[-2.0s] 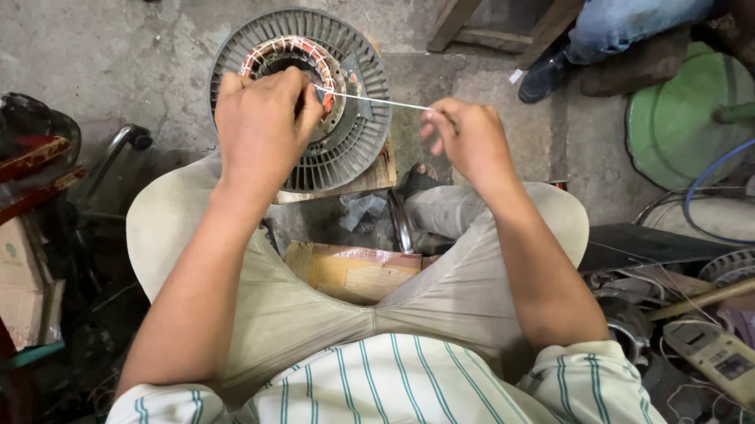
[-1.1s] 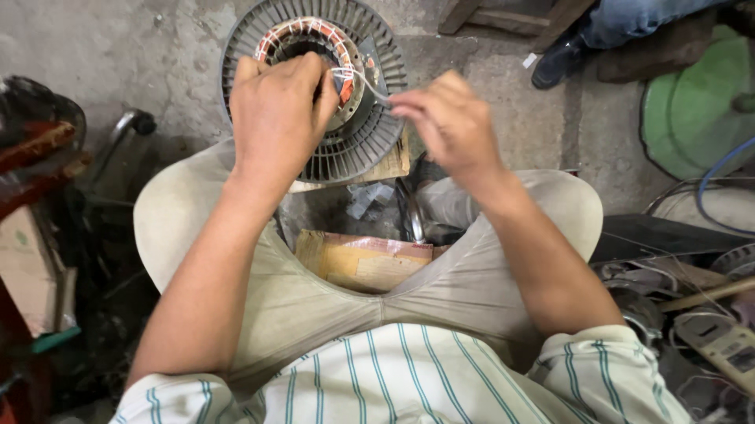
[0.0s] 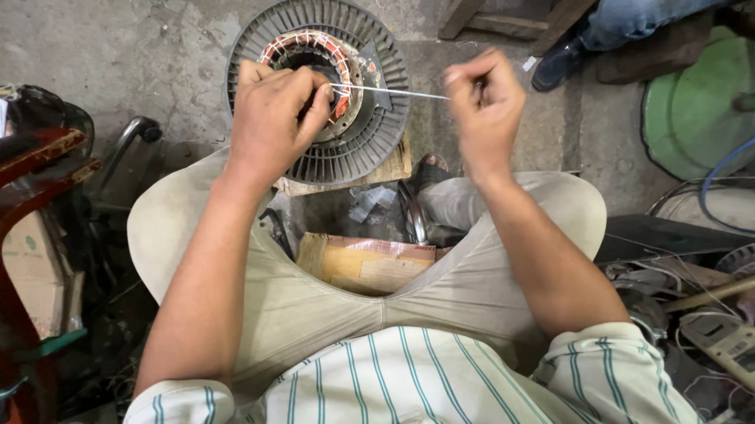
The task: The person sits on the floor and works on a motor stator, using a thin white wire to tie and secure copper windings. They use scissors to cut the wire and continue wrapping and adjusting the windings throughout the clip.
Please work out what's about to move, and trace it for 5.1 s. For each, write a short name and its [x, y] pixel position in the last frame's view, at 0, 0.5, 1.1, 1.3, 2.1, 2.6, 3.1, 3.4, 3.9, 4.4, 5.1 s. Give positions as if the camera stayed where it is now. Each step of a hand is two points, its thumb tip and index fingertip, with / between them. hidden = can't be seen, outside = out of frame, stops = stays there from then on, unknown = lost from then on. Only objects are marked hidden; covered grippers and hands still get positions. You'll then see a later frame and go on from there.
motor stator with copper windings: [308, 82] [310, 80] [305, 83] [305, 82] [305, 84] [301, 82] [299, 82] [301, 81] [294, 84] stops
thin white tying wire: [389, 91] [364, 99] [357, 100] [357, 99] [348, 96] [345, 93] [332, 85] [329, 83] [360, 138] [363, 133] [383, 137]
left hand: [329, 88]/[317, 96] [331, 92]/[316, 101] [325, 88]/[311, 99] [315, 92]/[305, 102] [313, 88]/[306, 96] [311, 84]/[305, 91] [309, 83]/[307, 88] [308, 86]/[308, 89] [308, 81]/[306, 84] [318, 93]/[317, 91] [336, 125]/[332, 123]
right hand: [452, 73]/[455, 78] [375, 140]/[376, 132] [373, 136]/[382, 135] [373, 137]/[383, 136] [351, 137]/[355, 128] [356, 140]/[344, 123] [348, 129]/[351, 103] [328, 127]/[327, 107] [429, 103]/[416, 120] [395, 157]/[413, 176] [415, 148]/[418, 143]

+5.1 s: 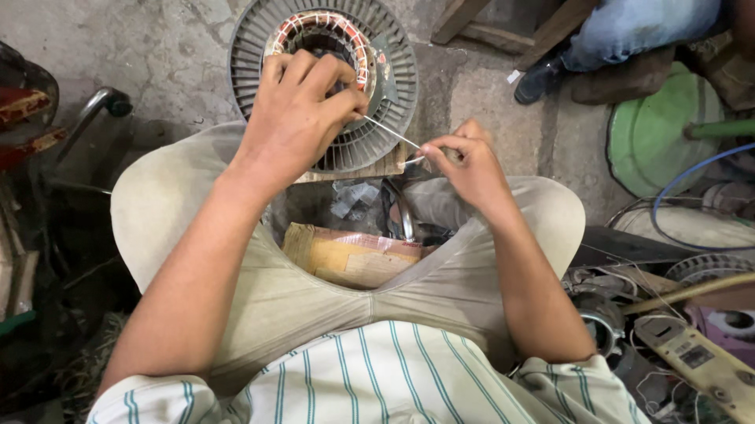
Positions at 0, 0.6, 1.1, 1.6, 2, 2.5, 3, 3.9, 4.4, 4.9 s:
motor stator with copper windings: [319, 64] [323, 65] [334, 65] [335, 72] [335, 72] [335, 72] [328, 72] [332, 72] [321, 74] [320, 70]
thin white tying wire: [393, 133] [382, 112] [377, 113] [370, 120] [371, 121] [371, 120] [380, 120] [380, 99] [379, 82] [418, 90]
left hand: [356, 115]/[353, 112] [358, 118]/[359, 104] [342, 89]/[342, 76] [330, 90]/[319, 9] [322, 90]/[341, 22] [373, 152]/outside [366, 134]/[356, 83] [366, 125]/[356, 107] [362, 108]/[344, 113] [350, 100]/[334, 111]
right hand: [424, 146]/[426, 143] [401, 117]/[379, 106] [438, 103]/[437, 136] [416, 109]/[426, 140] [415, 112]/[425, 141] [414, 111]/[425, 141] [434, 104]/[435, 135] [425, 14]/[439, 60] outside/[460, 31] [518, 38]/[507, 22]

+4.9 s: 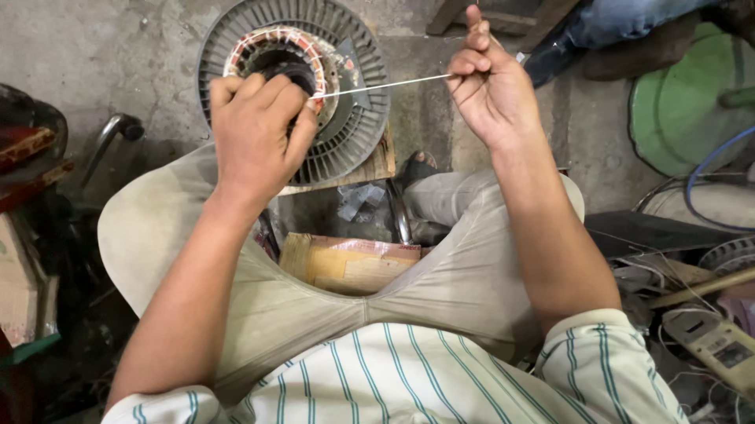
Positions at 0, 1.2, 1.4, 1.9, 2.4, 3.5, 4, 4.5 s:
thin white tying wire: [383, 86] [337, 107] [336, 110] [321, 103] [318, 100] [305, 98] [307, 98] [306, 91]
left hand: [311, 104]/[297, 117] [303, 115]/[297, 119] [304, 113]/[297, 119] [307, 110]/[296, 116] [297, 106]/[297, 103] [295, 99]/[291, 104] [288, 94]/[284, 106] [297, 100]/[293, 116]
right hand: [484, 21]/[471, 6] [348, 135]/[362, 136] [346, 139]/[361, 141] [332, 127]/[342, 119] [343, 126]/[343, 114] [333, 128]/[340, 115] [339, 125]/[340, 105] [314, 123]/[319, 110]

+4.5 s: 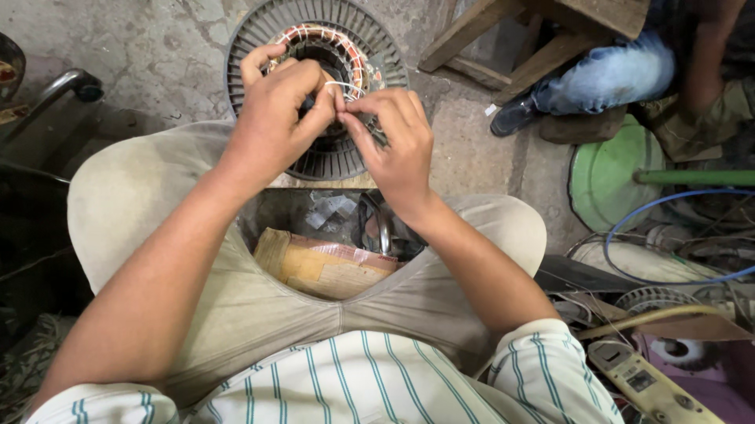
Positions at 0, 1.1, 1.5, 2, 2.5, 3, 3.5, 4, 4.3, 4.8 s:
motor stator with copper windings: [316, 73] [298, 67] [301, 68] [304, 75] [308, 71] [314, 78] [307, 81] [313, 82] [306, 85] [303, 78]
thin white tying wire: [343, 85] [352, 119] [356, 115] [356, 120] [354, 120] [363, 133] [364, 133] [372, 93] [369, 98] [381, 112]
left hand: [333, 92]/[324, 106] [345, 97]/[340, 92] [342, 134]/[348, 102] [339, 127]/[346, 91] [342, 125]/[342, 86] [340, 134]/[351, 100] [338, 138]/[350, 106] [341, 141]/[354, 104] [352, 129]/[341, 111] [340, 103]/[323, 100]
right hand: [343, 116]/[353, 105] [379, 114]/[378, 110] [363, 123]/[358, 128] [365, 135]/[371, 163] [362, 132]/[375, 157] [378, 151]/[391, 179] [382, 142]/[395, 170] [387, 59]/[422, 91] [386, 59]/[416, 96] [432, 68]/[406, 84]

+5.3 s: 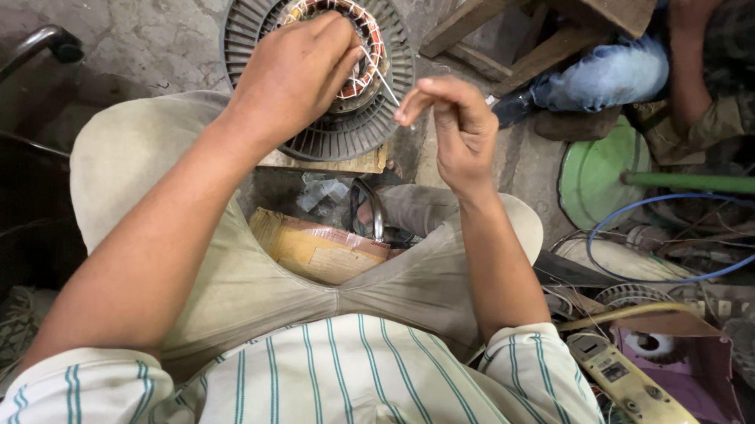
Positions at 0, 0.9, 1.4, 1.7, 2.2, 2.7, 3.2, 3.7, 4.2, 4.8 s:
thin white tying wire: [382, 80] [390, 70] [384, 72] [365, 42] [375, 50] [412, 83] [384, 73] [383, 83] [376, 79] [378, 89]
left hand: [354, 54]/[338, 54] [354, 52]/[346, 51] [362, 50]/[360, 54] [346, 26]/[356, 39] [361, 41]/[365, 38] [365, 81]/[358, 68] [357, 56]/[348, 48] [342, 71]/[345, 71] [339, 69]/[338, 75] [348, 83]/[350, 72]
right hand: [434, 99]/[419, 78] [422, 124]/[420, 116] [398, 138]/[403, 129] [400, 125]/[401, 115] [412, 141]/[408, 138] [517, 113]/[509, 103] [372, 117]/[377, 110] [370, 111]/[378, 104] [361, 105]/[371, 106] [366, 117]/[375, 108]

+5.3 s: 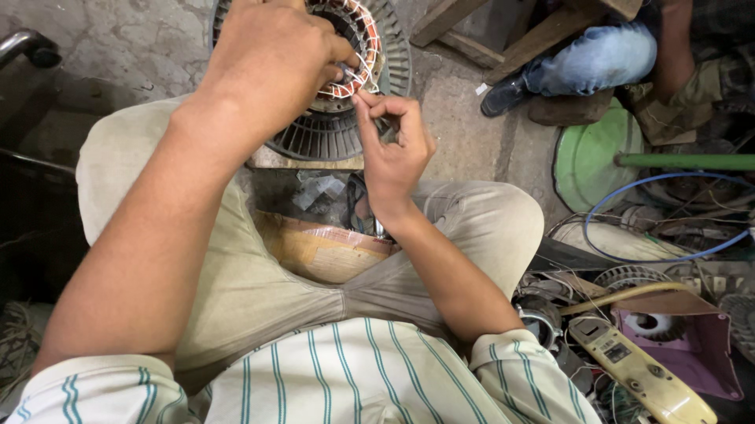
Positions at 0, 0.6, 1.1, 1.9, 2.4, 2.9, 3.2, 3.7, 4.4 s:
motor stator with copper windings: [328, 49] [326, 49] [326, 45] [335, 48] [335, 48] [327, 42] [329, 45] [329, 37] [343, 42]
thin white tying wire: [369, 78] [360, 71] [357, 76] [360, 74] [360, 96] [360, 104] [362, 92] [384, 80] [372, 76]
left hand: [335, 78]/[341, 61] [322, 62]/[321, 64] [327, 66]/[334, 52] [351, 42]/[352, 49] [355, 64]/[358, 8] [341, 99]/[347, 58] [347, 108]/[351, 82] [350, 78]/[339, 76] [349, 69]/[352, 62]
right hand: [358, 102]/[373, 108] [386, 90]/[386, 74] [364, 88]/[372, 75] [370, 108]/[374, 85] [406, 95]/[401, 112] [412, 73]/[411, 96] [437, 17]/[433, 44] [443, 61]/[433, 72] [375, 100]/[389, 107]

